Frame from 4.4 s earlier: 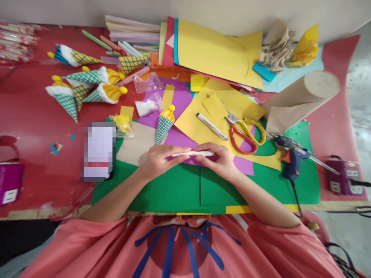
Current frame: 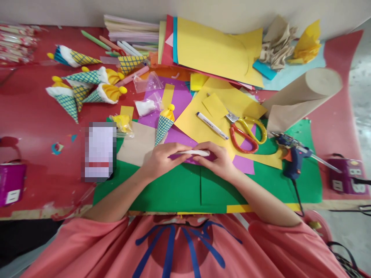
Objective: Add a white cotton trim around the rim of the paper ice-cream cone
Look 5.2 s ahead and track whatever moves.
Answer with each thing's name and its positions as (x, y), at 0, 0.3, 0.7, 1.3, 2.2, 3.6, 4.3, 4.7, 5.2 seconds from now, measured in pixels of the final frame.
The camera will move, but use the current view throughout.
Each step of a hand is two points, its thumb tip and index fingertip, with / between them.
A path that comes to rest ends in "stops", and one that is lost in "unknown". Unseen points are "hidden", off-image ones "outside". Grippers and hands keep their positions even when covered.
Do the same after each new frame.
left hand: (189, 156)/(190, 149) (189, 157)/(189, 145) (188, 154)/(189, 150) (190, 157)/(190, 151) (189, 156)/(191, 148) (191, 157)/(194, 151) (194, 159)/(194, 156) (193, 156)/(191, 159) (195, 159)/(191, 163)
right hand: (193, 157)/(193, 151) (195, 153)/(194, 149) (194, 160)/(192, 149) (193, 160)/(191, 150) (195, 157)/(192, 149) (195, 156)/(191, 153) (194, 160)/(190, 156) (194, 166)/(191, 149) (194, 164)/(190, 159)

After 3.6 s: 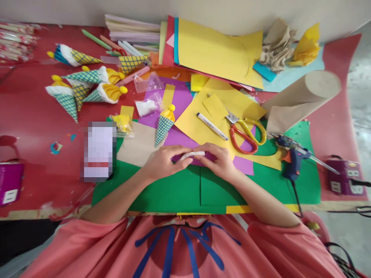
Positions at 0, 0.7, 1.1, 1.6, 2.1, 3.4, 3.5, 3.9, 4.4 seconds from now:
left hand: (191, 158)/(194, 152) (194, 160)/(194, 157) (193, 156)/(191, 159) (195, 159)/(191, 164) (196, 159)/(193, 164) (196, 156)/(195, 161) (194, 153)/(196, 162) (196, 157)/(195, 164) (194, 156)/(191, 158)
right hand: (195, 157)/(192, 153) (194, 161)/(190, 156) (194, 166)/(191, 149) (194, 165)/(190, 159) (196, 160)/(191, 157) (195, 160)/(190, 152) (196, 159)/(191, 155) (192, 165)/(188, 152) (193, 159)/(192, 154)

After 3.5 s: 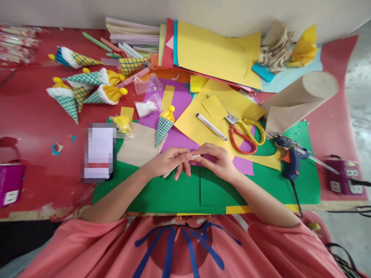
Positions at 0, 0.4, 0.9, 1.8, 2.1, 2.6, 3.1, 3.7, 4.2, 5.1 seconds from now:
left hand: (194, 154)/(195, 162) (195, 158)/(195, 164) (193, 156)/(191, 158) (191, 152)/(192, 157) (193, 154)/(194, 154) (192, 153)/(194, 153) (194, 157)/(194, 159) (194, 157)/(193, 159) (194, 157)/(196, 159) (192, 153)/(191, 160)
right hand: (195, 160)/(190, 155) (192, 165)/(187, 153) (193, 160)/(191, 155) (197, 155)/(193, 150) (197, 156)/(192, 146) (196, 158)/(192, 146) (195, 160)/(192, 152) (193, 159)/(190, 153) (194, 159)/(190, 153) (197, 157)/(194, 147)

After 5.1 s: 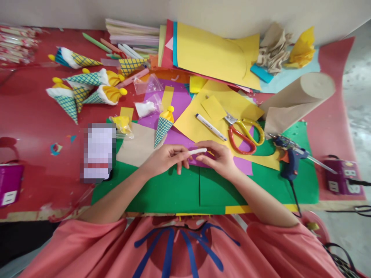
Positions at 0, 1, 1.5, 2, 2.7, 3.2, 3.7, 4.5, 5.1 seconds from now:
left hand: (192, 153)/(190, 160) (192, 151)/(189, 164) (190, 155)/(187, 150) (188, 156)/(188, 147) (187, 156)/(188, 150) stops
right hand: (196, 157)/(193, 147) (194, 161)/(190, 150) (194, 156)/(193, 151) (195, 154)/(192, 152) (193, 157)/(192, 150) (193, 159)/(191, 151) (194, 159)/(192, 149) (195, 161)/(192, 155) (191, 161)/(190, 150)

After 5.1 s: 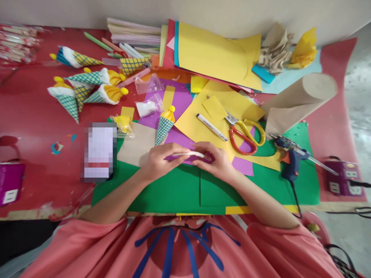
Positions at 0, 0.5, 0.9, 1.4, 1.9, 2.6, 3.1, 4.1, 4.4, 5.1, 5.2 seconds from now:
right hand: (192, 161)/(191, 150) (195, 157)/(193, 155) (194, 159)/(193, 155) (194, 157)/(194, 150) stops

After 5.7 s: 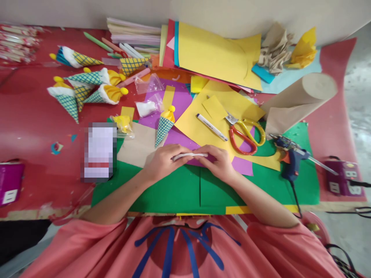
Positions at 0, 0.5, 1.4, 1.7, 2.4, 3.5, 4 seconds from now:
right hand: (195, 156)/(192, 155) (195, 156)/(193, 155) (196, 156)/(194, 153) (196, 158)/(191, 154) (196, 160)/(193, 151) (197, 157)/(198, 148) (194, 156)/(192, 151)

